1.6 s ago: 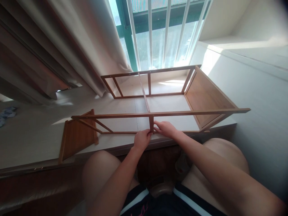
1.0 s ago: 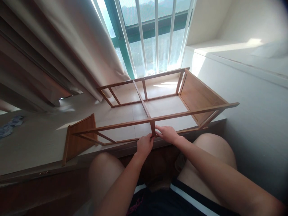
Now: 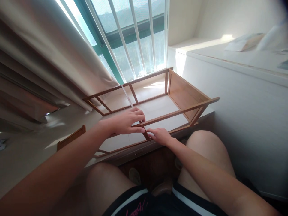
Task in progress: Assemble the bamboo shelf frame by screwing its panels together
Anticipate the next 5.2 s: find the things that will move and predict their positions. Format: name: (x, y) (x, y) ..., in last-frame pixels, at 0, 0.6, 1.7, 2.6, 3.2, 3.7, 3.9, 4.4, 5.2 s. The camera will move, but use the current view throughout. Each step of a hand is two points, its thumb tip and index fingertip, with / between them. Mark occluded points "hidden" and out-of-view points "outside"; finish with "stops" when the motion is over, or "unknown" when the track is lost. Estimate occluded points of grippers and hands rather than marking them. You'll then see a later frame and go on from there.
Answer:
small metal hex key: hidden (161, 148) (153, 144) stops
left hand: (144, 132)/(142, 127) (145, 129)/(140, 128) (150, 128)/(141, 128) stops
right hand: (149, 135)/(147, 132) (162, 148)/(161, 145) (152, 145)/(156, 145) (152, 146)/(157, 144) (152, 145)/(155, 145) (150, 152)/(152, 146) (151, 149)/(156, 147) (152, 148)/(156, 150) (153, 148)/(154, 152)

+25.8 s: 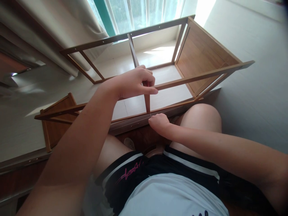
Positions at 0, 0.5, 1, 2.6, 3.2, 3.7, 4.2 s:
bamboo shelf panel: (137, 67) (137, 66) (139, 66) (140, 75) stops
left hand: (157, 94)/(149, 92) (156, 93)/(149, 92) (157, 92)/(149, 92) (139, 86)/(145, 74) (137, 88)/(143, 78) (139, 87)/(148, 75) (156, 68)/(156, 76)
right hand: (152, 123)/(152, 125) (152, 121)/(155, 122) (152, 121)/(155, 125) outside unknown

